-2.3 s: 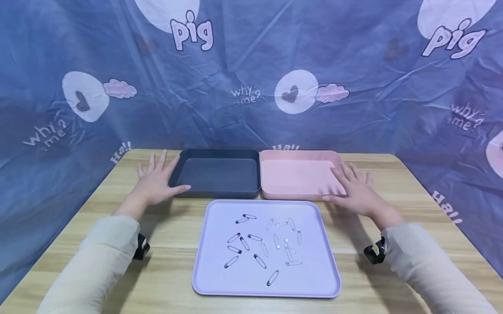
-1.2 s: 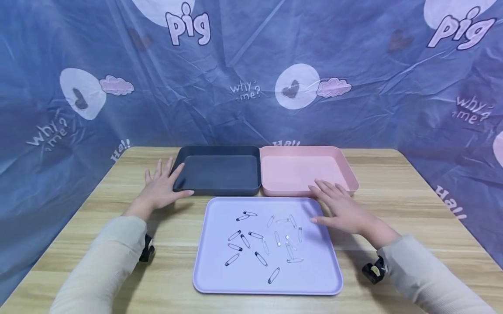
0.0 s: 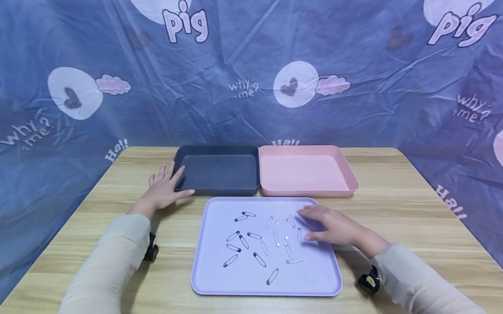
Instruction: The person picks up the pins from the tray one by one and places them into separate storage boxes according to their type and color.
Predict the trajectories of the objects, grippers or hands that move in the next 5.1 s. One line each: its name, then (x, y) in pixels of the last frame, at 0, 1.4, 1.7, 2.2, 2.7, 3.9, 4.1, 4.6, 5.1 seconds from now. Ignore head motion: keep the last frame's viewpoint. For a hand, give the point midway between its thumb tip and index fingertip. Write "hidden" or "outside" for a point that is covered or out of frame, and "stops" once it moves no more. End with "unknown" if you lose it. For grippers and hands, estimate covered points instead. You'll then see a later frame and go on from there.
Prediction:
silver safety pin: (299, 235) (299, 235) (299, 234) (298, 235) (298, 237) (295, 222) (292, 218) (287, 207) (278, 200)
right hand: (307, 226) (305, 234) (305, 234) (307, 238) (309, 239) (304, 222) (301, 220) (297, 208) (288, 199)

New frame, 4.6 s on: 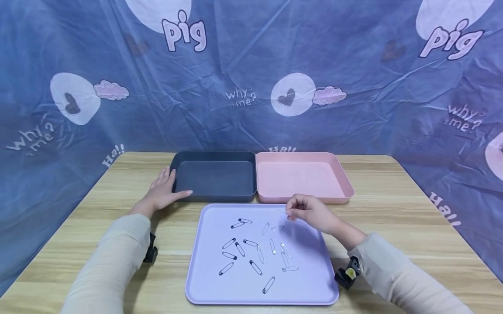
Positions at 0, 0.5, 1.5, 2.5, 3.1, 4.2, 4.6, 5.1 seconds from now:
silver safety pin: (282, 213) (273, 205) (254, 188) (238, 180) (230, 179) (224, 183) stops
right hand: (292, 214) (283, 205) (264, 190) (245, 181) (238, 180) (232, 182) stops

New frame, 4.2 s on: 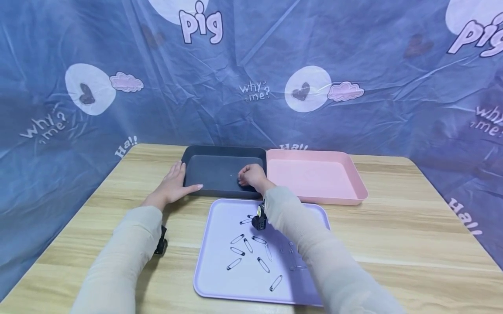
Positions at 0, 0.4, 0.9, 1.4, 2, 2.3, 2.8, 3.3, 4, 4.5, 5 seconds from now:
right hand: (243, 177) (244, 178) (243, 178) (244, 176) (248, 175) (252, 176) (259, 181) (268, 189) (278, 201) (289, 207) (295, 211)

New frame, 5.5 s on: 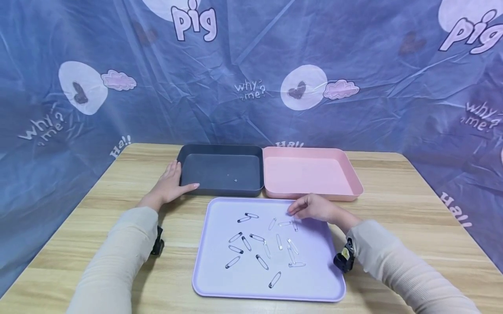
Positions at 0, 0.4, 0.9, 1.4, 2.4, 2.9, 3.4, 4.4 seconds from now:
silver safety pin: (295, 225) (295, 225) (299, 228) (301, 231) (304, 235) (303, 235) (298, 227) (285, 207)
right hand: (297, 217) (301, 221) (305, 227) (311, 231) (314, 238) (315, 236) (309, 232) (295, 210)

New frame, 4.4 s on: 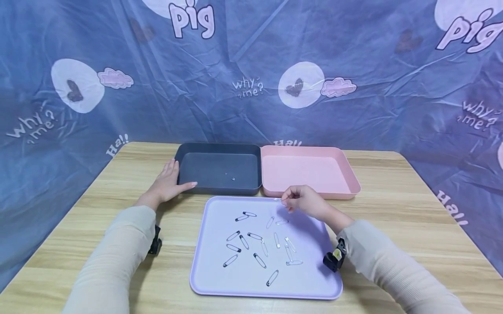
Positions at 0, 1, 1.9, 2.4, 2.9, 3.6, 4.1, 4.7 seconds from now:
silver safety pin: (278, 201) (261, 189) (254, 179) (245, 176) (238, 173) (228, 175) (224, 179) (227, 179)
right hand: (288, 204) (270, 192) (262, 182) (253, 177) (247, 172) (235, 172) (230, 173) (236, 172)

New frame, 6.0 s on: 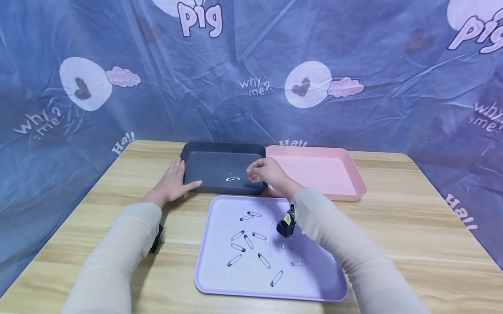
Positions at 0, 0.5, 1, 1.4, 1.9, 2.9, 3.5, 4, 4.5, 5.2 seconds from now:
silver safety pin: hidden (286, 224) (286, 224) (286, 224) (286, 224) (286, 224) (286, 224) (286, 224) (283, 219) (279, 209)
right hand: (252, 171) (258, 181) (263, 190) (269, 196) (282, 205) (294, 222) (297, 227) (296, 227) (295, 224) (289, 214)

